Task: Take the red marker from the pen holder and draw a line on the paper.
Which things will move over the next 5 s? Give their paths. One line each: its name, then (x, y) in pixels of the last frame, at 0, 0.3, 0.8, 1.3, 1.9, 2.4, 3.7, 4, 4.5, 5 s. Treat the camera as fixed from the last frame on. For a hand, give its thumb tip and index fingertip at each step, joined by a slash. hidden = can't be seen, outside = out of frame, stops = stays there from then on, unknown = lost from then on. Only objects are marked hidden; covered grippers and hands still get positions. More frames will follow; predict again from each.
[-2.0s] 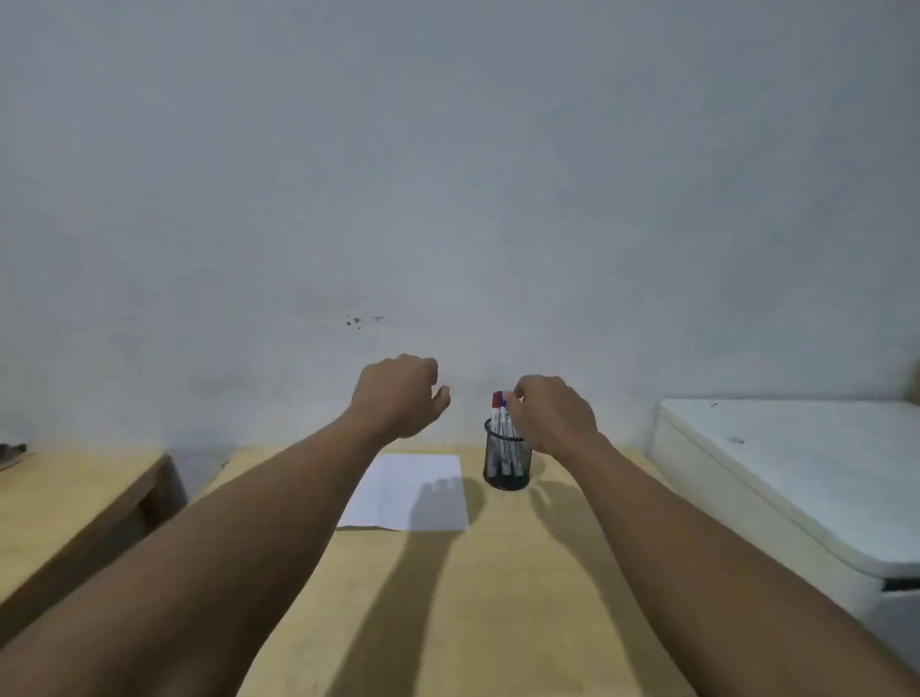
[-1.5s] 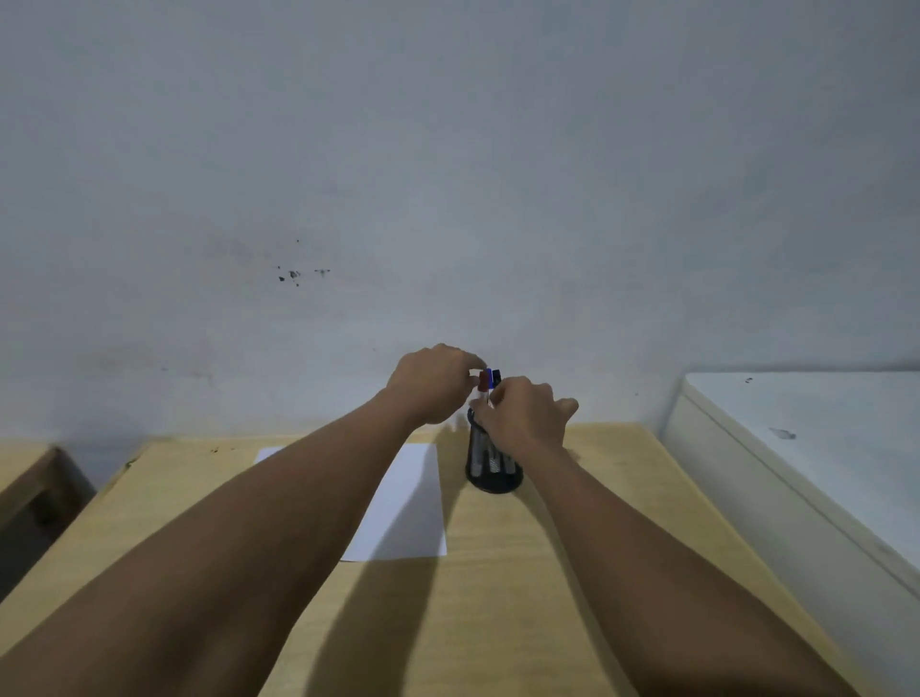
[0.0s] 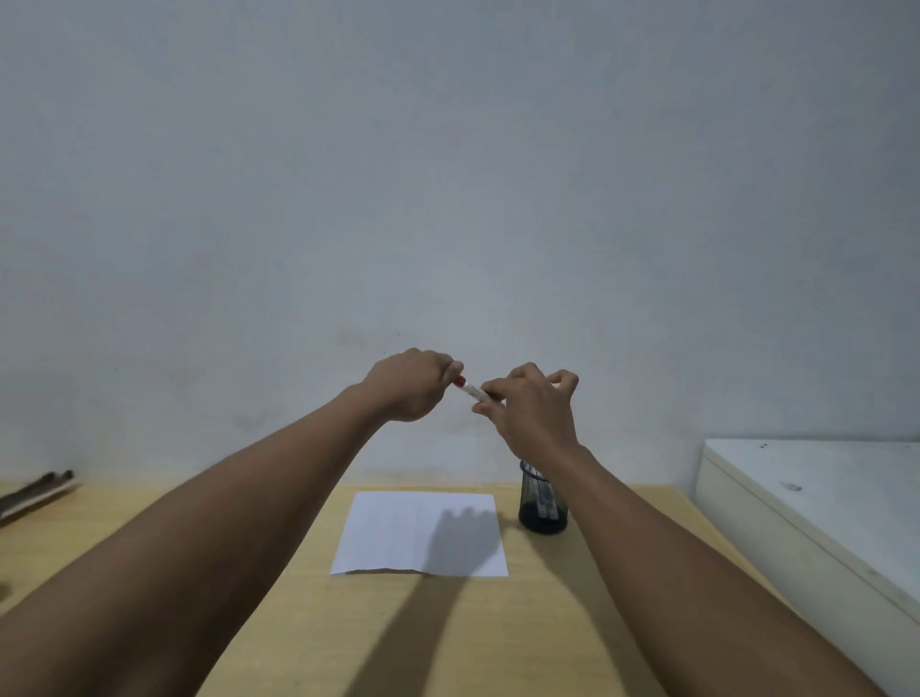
red marker: (480, 395) (469, 396) (458, 400) (405, 451) (406, 484) (395, 486) (395, 490) (395, 489) (395, 490) (448, 437)
red marker cap: (459, 381) hidden hidden hidden hidden hidden hidden hidden hidden (369, 514)
left hand: (451, 361)/(453, 383) (445, 365)/(432, 389) (383, 416)/(379, 437) (371, 508)/(360, 529) (376, 552)/(371, 567) (364, 544)/(367, 542) (362, 543)/(361, 553) (361, 542)/(355, 562) (360, 541)/(356, 560) (372, 509)/(374, 514)
right hand: (477, 394)/(480, 397) (468, 391)/(473, 401) (461, 412)/(457, 402) (417, 445)/(413, 428) (386, 495)/(387, 505) (373, 506)/(377, 514) (371, 504)/(373, 516) (369, 505)/(377, 518) (369, 507)/(375, 520) (418, 444)/(414, 454)

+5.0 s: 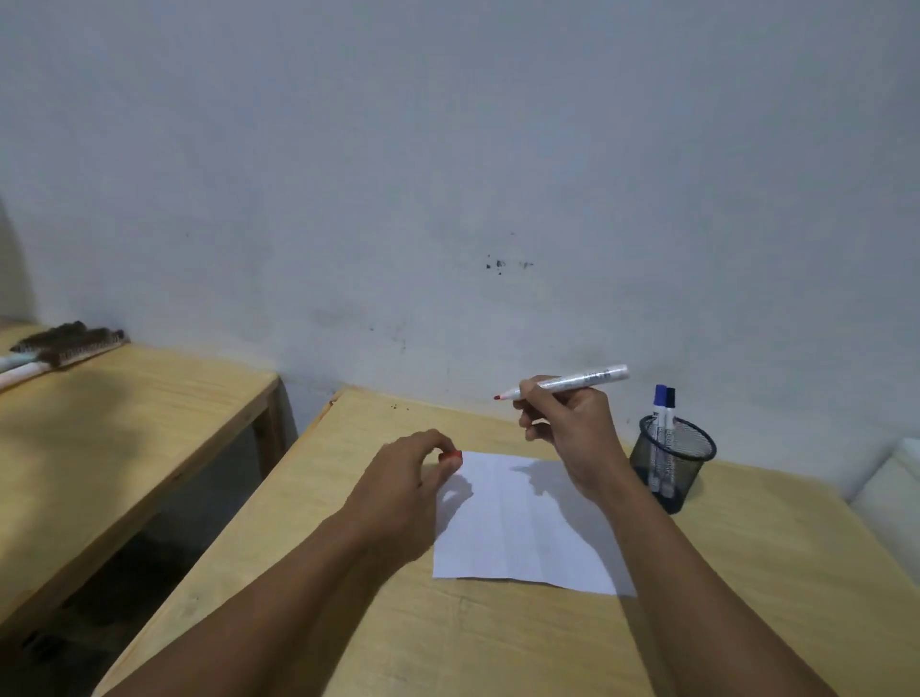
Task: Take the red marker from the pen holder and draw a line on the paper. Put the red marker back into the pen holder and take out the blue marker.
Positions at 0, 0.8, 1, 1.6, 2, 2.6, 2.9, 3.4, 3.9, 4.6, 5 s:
red marker: (565, 384) (789, 342) (747, 332) (751, 375) (708, 402) (678, 439) (678, 439) (667, 442) stops
blue marker: (657, 437) (657, 437) (657, 437) (657, 437) (657, 437) (657, 433) (652, 434) (663, 378) (701, 261) (654, 266) (567, 340)
red marker cap: (451, 456) (666, 361) (658, 340) (738, 317) (716, 362) (683, 398) (678, 397) (667, 397) stops
blue marker cap: (660, 395) (660, 395) (660, 395) (660, 395) (660, 395) (664, 394) (660, 394) (655, 331) (602, 263) hidden hidden
left hand: (457, 452)/(456, 456) (677, 372)/(667, 361) (670, 350)/(661, 339) (742, 307)/(731, 286) (675, 391)/(650, 375) (675, 406)/(662, 409) (660, 405)/(655, 403) (669, 342)/(661, 325) (635, 259)/(616, 266) (553, 268)/(546, 312) (465, 374)/(460, 381)
right hand: (523, 385)/(514, 394) (705, 340)/(699, 368) (692, 322)/(675, 343) (746, 348)/(740, 340) (715, 383)/(713, 383) (683, 411)/(684, 419) (677, 411)/(686, 424) (688, 364)/(697, 362) (672, 255)/(670, 257) (591, 258)/(582, 271) (526, 330)/(519, 345)

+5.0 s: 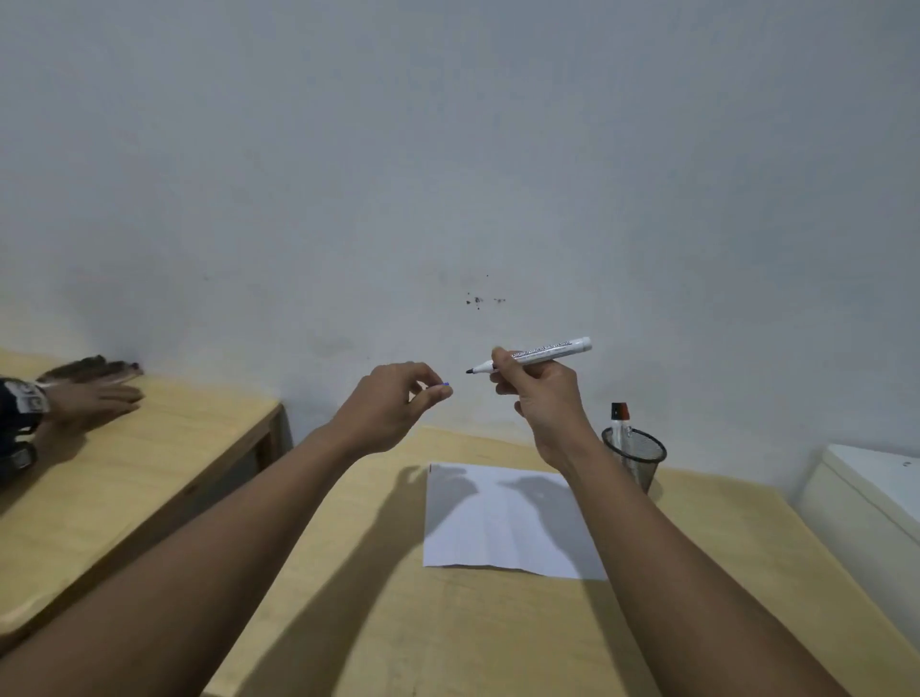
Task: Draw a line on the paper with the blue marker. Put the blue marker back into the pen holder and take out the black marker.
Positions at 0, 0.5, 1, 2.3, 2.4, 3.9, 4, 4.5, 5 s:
blue marker: (530, 356) (478, 428) (475, 445) (472, 446) (473, 446) (674, 363) (664, 368) (671, 366) (660, 396)
blue marker cap: hidden (427, 490) (425, 493) (425, 493) (425, 493) (596, 375) (595, 375) (642, 345) (662, 360)
left hand: (448, 385)/(445, 393) (437, 491)/(430, 493) (434, 491)/(432, 485) (434, 491)/(430, 481) (434, 490)/(430, 480) (605, 385)/(593, 376) (604, 385)/(594, 376) (645, 354)/(637, 348) (654, 361)/(636, 353)
right hand: (496, 349)/(492, 361) (446, 445)/(454, 449) (442, 453)/(446, 465) (434, 457)/(442, 467) (434, 457)/(441, 466) (620, 344)/(620, 375) (621, 349)/(607, 376) (671, 340)/(784, 322) (657, 375)/(652, 376)

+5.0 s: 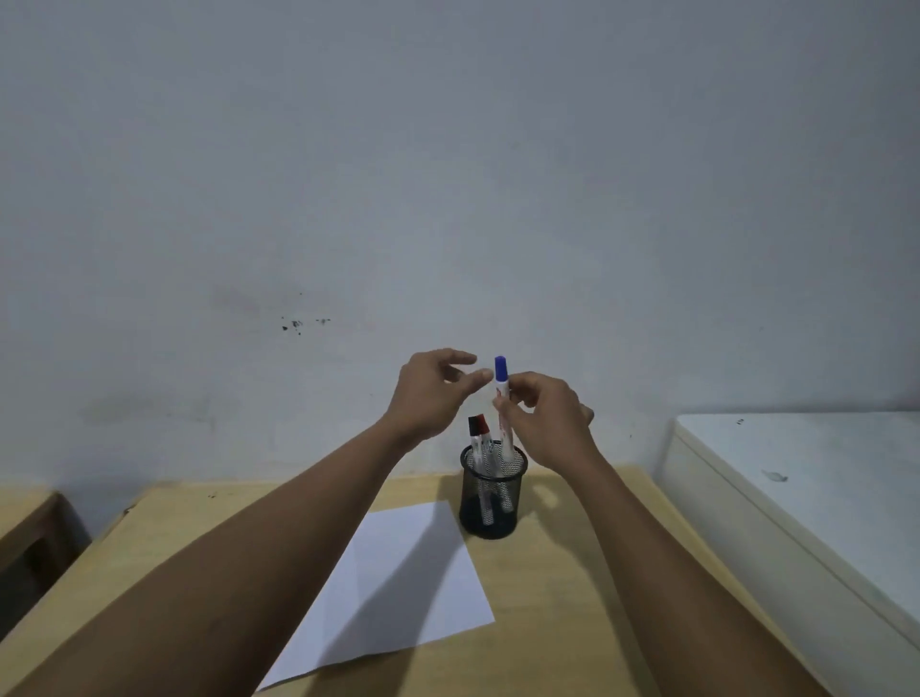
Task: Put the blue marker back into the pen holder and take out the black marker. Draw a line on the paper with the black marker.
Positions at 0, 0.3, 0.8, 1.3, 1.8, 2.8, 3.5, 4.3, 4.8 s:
blue marker: (505, 408) (503, 435) (487, 464) (494, 464) (488, 467) stops
black marker: (482, 469) (482, 469) (473, 465) (471, 463) (416, 354) (390, 296) (331, 463) (320, 490) (317, 492)
blue marker cap: (500, 368) (499, 400) (493, 422) (490, 423) (480, 425) stops
black marker cap: (474, 425) (474, 425) (476, 418) (472, 415) (375, 310) (292, 317) hidden hidden hidden
left hand: (491, 371)/(477, 362) (484, 426)/(465, 418) (477, 423)/(471, 421) (480, 420)/(473, 420) (395, 318)/(395, 320) (262, 286)/(273, 361) (235, 563)/(229, 572) (243, 580)/(255, 582) (242, 575)/(257, 579)
right hand: (499, 385)/(497, 385) (500, 419)/(503, 406) (484, 429)/(491, 439) (489, 433)/(500, 423) (448, 384)/(462, 369) (320, 288)/(309, 307) (278, 489)/(287, 489) (280, 514)/(285, 523) (278, 514)/(285, 522)

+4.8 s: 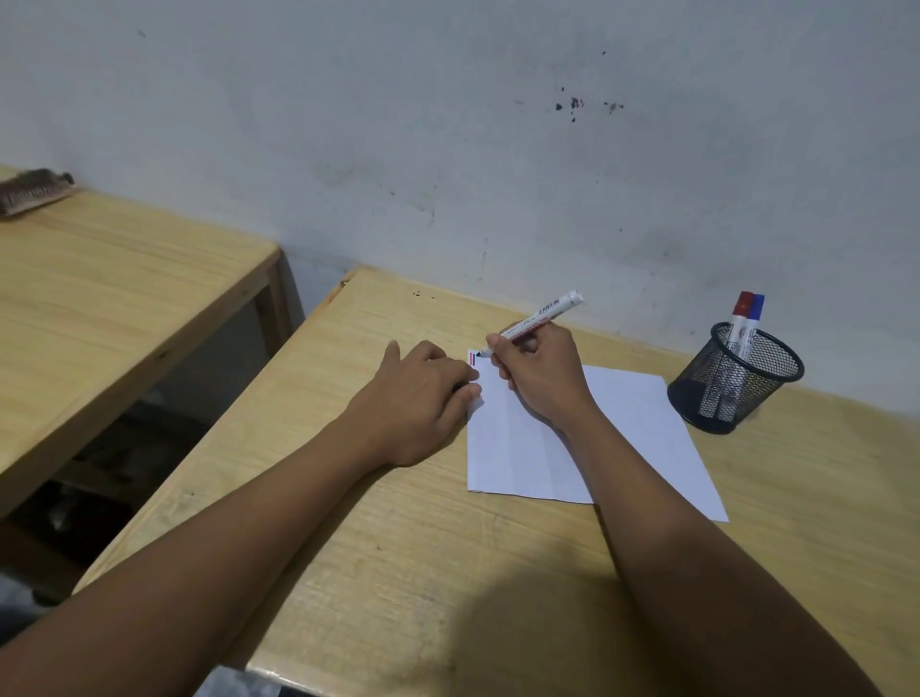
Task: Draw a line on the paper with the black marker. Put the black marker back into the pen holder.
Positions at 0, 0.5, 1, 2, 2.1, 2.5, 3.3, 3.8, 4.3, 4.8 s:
black marker: (530, 325) (531, 327) (535, 326) outside outside outside outside (795, 327) (762, 354) (755, 359)
black marker cap: hidden hidden hidden outside outside outside outside (814, 280) (777, 308) (773, 311)
left hand: (473, 384)/(470, 390) (471, 384)/(463, 395) (471, 380)/(465, 393) outside outside outside outside (810, 390)/(735, 304) (759, 387)/(745, 321) (755, 382)/(747, 324)
right hand: (494, 335)/(496, 344) (492, 342)/(497, 355) (497, 337)/(499, 349) outside outside outside outside (807, 305)/(798, 308) (778, 315)/(767, 337) (767, 312)/(771, 336)

